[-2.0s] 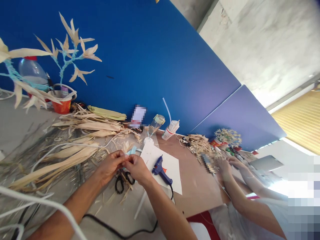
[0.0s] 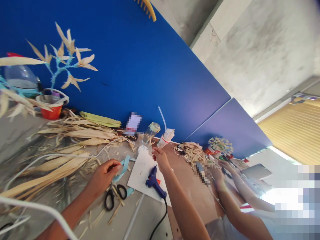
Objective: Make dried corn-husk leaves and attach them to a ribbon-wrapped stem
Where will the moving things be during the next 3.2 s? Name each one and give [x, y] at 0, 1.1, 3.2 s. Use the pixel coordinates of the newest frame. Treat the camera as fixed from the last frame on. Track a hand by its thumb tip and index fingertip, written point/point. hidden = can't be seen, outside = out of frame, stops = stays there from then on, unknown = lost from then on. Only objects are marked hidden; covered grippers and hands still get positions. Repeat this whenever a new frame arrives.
light blue ribbon: [123, 168] hidden [115, 170]
left hand: [125, 167]/[123, 166] [119, 173]/[123, 176] [94, 152]/[96, 151]
right hand: [153, 150]/[153, 150] [111, 151]/[103, 150] [123, 145]/[122, 146]

